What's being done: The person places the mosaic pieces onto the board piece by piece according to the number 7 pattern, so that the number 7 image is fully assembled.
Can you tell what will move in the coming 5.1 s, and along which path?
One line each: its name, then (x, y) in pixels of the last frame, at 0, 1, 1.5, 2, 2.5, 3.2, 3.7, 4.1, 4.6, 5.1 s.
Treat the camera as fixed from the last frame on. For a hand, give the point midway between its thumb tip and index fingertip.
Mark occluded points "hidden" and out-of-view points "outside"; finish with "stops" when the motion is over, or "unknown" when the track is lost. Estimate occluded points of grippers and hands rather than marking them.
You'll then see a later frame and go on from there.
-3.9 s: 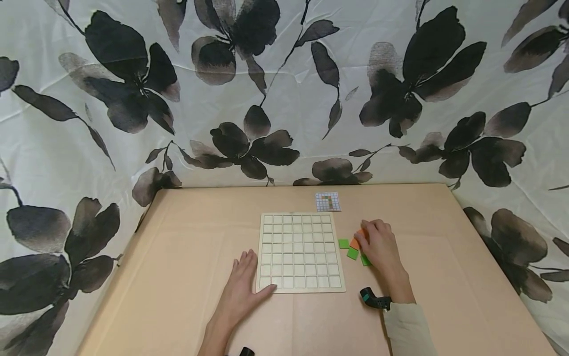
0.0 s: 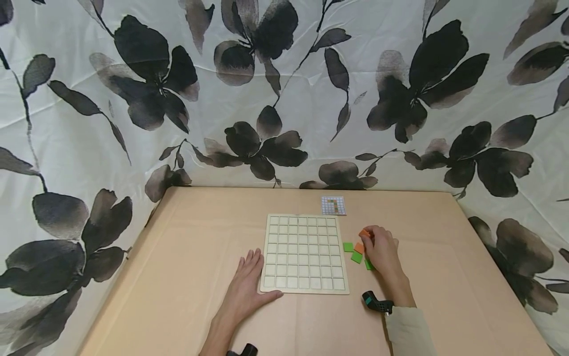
orange square mosaic tile: (365, 233) (362, 229) (353, 228) (341, 226) (326, 224) (300, 227) (294, 229) (293, 231) stops
right hand: (363, 235) (362, 230) (352, 228) (339, 226) (323, 225) (298, 228) (292, 229) stops

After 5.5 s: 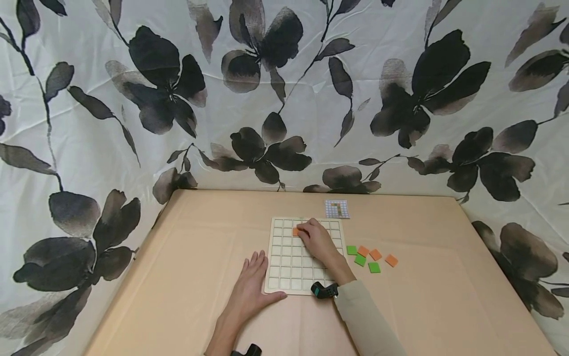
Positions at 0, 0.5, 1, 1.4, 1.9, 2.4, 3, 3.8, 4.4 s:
right hand: (296, 231) (296, 230) (299, 229) (302, 231) (305, 235) (311, 238) (319, 236) (335, 235) (345, 234)

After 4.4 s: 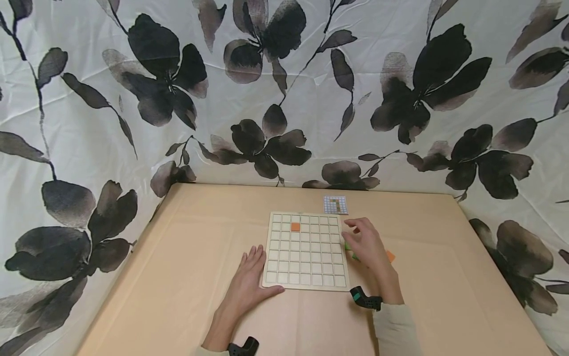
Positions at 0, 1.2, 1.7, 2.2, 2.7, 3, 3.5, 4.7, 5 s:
green square mosaic tile: (349, 246) (349, 246) (349, 247) (350, 246) (351, 244) (351, 243) (349, 240) (338, 237) (335, 237)
right hand: (344, 229) (348, 237) (347, 247) (348, 249) (350, 245) (350, 245) (349, 241) (339, 238) (335, 237)

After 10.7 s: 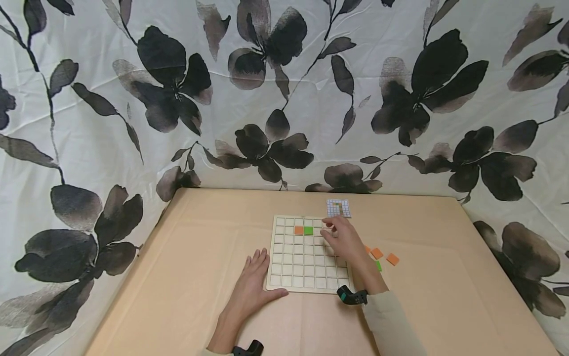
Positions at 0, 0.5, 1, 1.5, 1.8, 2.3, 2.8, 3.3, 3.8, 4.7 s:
right hand: (320, 227) (325, 232) (332, 234) (338, 235) (342, 234) (352, 234) (358, 235) (360, 240) (363, 247) (363, 250)

